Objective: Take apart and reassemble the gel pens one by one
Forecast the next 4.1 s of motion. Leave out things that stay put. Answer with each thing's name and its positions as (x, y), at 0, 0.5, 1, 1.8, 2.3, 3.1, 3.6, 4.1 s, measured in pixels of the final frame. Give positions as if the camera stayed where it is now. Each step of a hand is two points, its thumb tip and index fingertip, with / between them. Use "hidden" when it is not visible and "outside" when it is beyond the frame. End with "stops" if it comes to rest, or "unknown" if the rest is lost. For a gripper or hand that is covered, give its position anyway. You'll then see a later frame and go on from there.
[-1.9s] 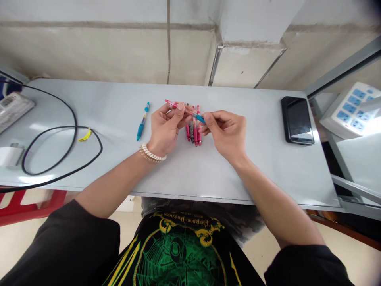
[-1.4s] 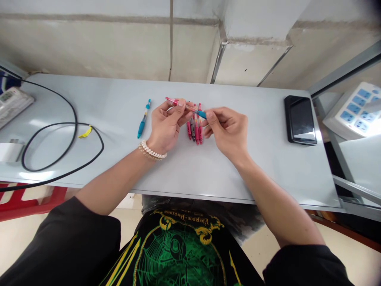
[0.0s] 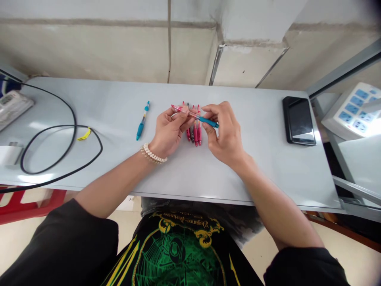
gel pen with blue grip and pink top: (195, 116) (189, 114) (185, 114) (167, 119) (166, 119) (136, 111) (140, 126) (142, 121)
pink gel pen: (199, 128) (199, 128) (199, 128) (199, 128) (199, 128) (199, 128) (199, 125) (208, 122)
left hand: (187, 107)/(188, 110) (186, 102)/(183, 109) (185, 101)/(182, 108) (143, 79)/(164, 107) (141, 81)/(161, 115) (114, 66)/(123, 92) (153, 93)/(137, 98) (160, 114)/(147, 102)
right hand: (205, 122)/(200, 109) (204, 119)/(203, 116) (205, 120)/(200, 116) (187, 138)/(187, 130) (187, 137)/(187, 145) (199, 127)/(198, 127) (207, 135)/(196, 134) (209, 132)/(206, 134)

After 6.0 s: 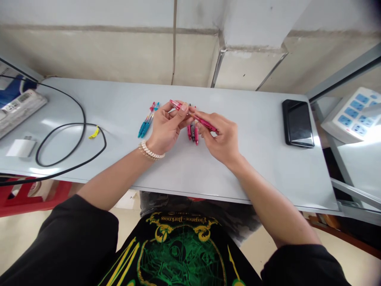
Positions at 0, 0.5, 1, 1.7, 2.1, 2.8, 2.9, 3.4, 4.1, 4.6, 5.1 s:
pink gel pen: (193, 115) (192, 115) (206, 109) (194, 117) (193, 115) (190, 114) (190, 114) (165, 112) (144, 116) stops
pinkish-red gel pen: (196, 130) (196, 130) (196, 130) (196, 130) (196, 130) (196, 130) (196, 130) (196, 130) (195, 124) (201, 115) (186, 112)
left hand: (190, 102)/(185, 107) (184, 100)/(181, 109) (170, 91)/(170, 99) (192, 106)/(190, 112) (188, 104)/(187, 110) (187, 103)/(184, 109) (186, 103)/(184, 109) (159, 75)/(169, 94) (146, 85)/(132, 93) (165, 90)/(160, 92) (190, 105)/(184, 108)
right hand: (200, 123)/(191, 113) (207, 124)/(191, 118) (216, 114)/(202, 109) (204, 123)/(198, 114) (203, 120)/(207, 108) (203, 121)/(200, 122) (201, 121)/(200, 121) (193, 130)/(194, 131) (200, 133)/(195, 133) (204, 127)/(204, 123) (198, 118)/(197, 132)

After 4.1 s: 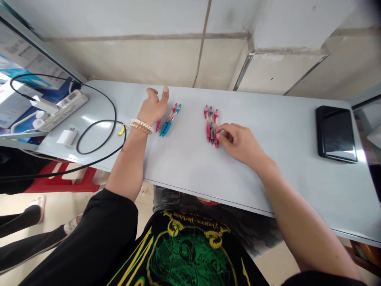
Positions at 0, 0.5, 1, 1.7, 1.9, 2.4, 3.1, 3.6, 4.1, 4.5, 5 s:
pinkish-red gel pen: (217, 127) (224, 119) (212, 115) (212, 115) (213, 114) (215, 116) (213, 115) (221, 113) (218, 116) (216, 119) (213, 115)
left hand: (172, 87)/(158, 94) (190, 92)/(185, 94) (216, 108)/(207, 110) (213, 105)/(207, 114) (213, 105)/(207, 113) (213, 105)/(209, 112) (201, 100)/(204, 107) (199, 99)/(203, 104) (204, 101)/(205, 107) (210, 106)/(207, 111) (208, 102)/(205, 110)
right hand: (219, 136)/(214, 135) (225, 131)/(225, 127) (222, 121)/(219, 134) (221, 123)/(221, 120) (221, 124)/(221, 120) (219, 128)/(215, 117) (236, 123)/(217, 117) (238, 122)/(220, 114) (234, 125)/(215, 117) (225, 127)/(219, 117) (225, 124)/(223, 122)

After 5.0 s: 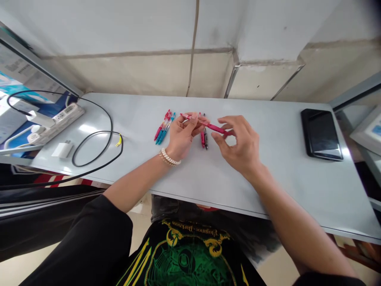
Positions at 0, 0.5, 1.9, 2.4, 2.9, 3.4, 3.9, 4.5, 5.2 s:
pinkish-red gel pen: (204, 123) (204, 123) (178, 126) (148, 116) (159, 127) stops
black gel pen: (205, 134) (205, 134) (205, 134) (206, 132) (213, 132) (222, 129) (203, 133) stops
left hand: (199, 111)/(197, 118) (200, 110)/(197, 118) (167, 94)/(175, 108) (165, 98)/(149, 100) (172, 108)/(156, 108) (206, 125)/(201, 123) (204, 123)/(196, 125) stops
right hand: (217, 131)/(214, 128) (215, 132)/(213, 131) (215, 127)/(213, 133) (208, 143)/(206, 144) (206, 143)/(204, 138) (219, 141)/(220, 141) (212, 138)/(208, 145) (214, 138)/(213, 138) (208, 144)/(210, 136)

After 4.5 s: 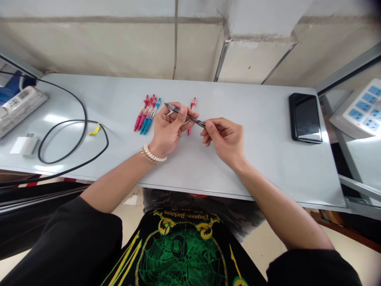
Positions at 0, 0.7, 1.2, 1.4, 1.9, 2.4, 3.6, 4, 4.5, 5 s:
black gel pen: (189, 117) (190, 117) (199, 118) (201, 118) (194, 122) (191, 118) (188, 120) (148, 116) (136, 112) (134, 113)
left hand: (189, 103)/(182, 110) (190, 105)/(183, 111) (173, 99)/(177, 104) (173, 99)/(177, 106) (194, 108)/(190, 114) (186, 104)/(185, 111) (190, 104)/(186, 114) (129, 81)/(146, 93) (115, 75)/(130, 87) (143, 87)/(135, 92)
right hand: (202, 124)/(202, 125) (197, 131)/(199, 122) (209, 124)/(201, 121) (211, 125)/(202, 120) (203, 130)/(201, 128) (205, 127)/(206, 123) (201, 127)/(197, 136) (199, 130)/(198, 136) (197, 133)/(196, 136) (191, 135)/(190, 135)

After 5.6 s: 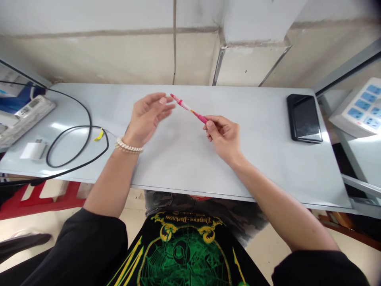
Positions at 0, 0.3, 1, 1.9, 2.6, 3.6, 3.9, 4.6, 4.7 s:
pink gel pen: (191, 110) (187, 116) (183, 116) (190, 120) (189, 118) (194, 122) (203, 118) (196, 124) (196, 122)
left hand: (170, 98)/(169, 98) (189, 109)/(186, 113) (185, 109)/(184, 115) (187, 113)/(190, 117) (188, 110)/(188, 115) (188, 110)/(188, 116) (173, 103)/(175, 109) (194, 113)/(188, 119) (193, 112)/(187, 118)
right hand: (204, 120)/(201, 121) (202, 123)/(197, 131) (205, 126)/(194, 123) (202, 127)/(196, 129) (200, 127)/(200, 123) (201, 128)/(195, 123) (209, 124)/(201, 122) (205, 130)/(200, 129) (203, 129)/(203, 125)

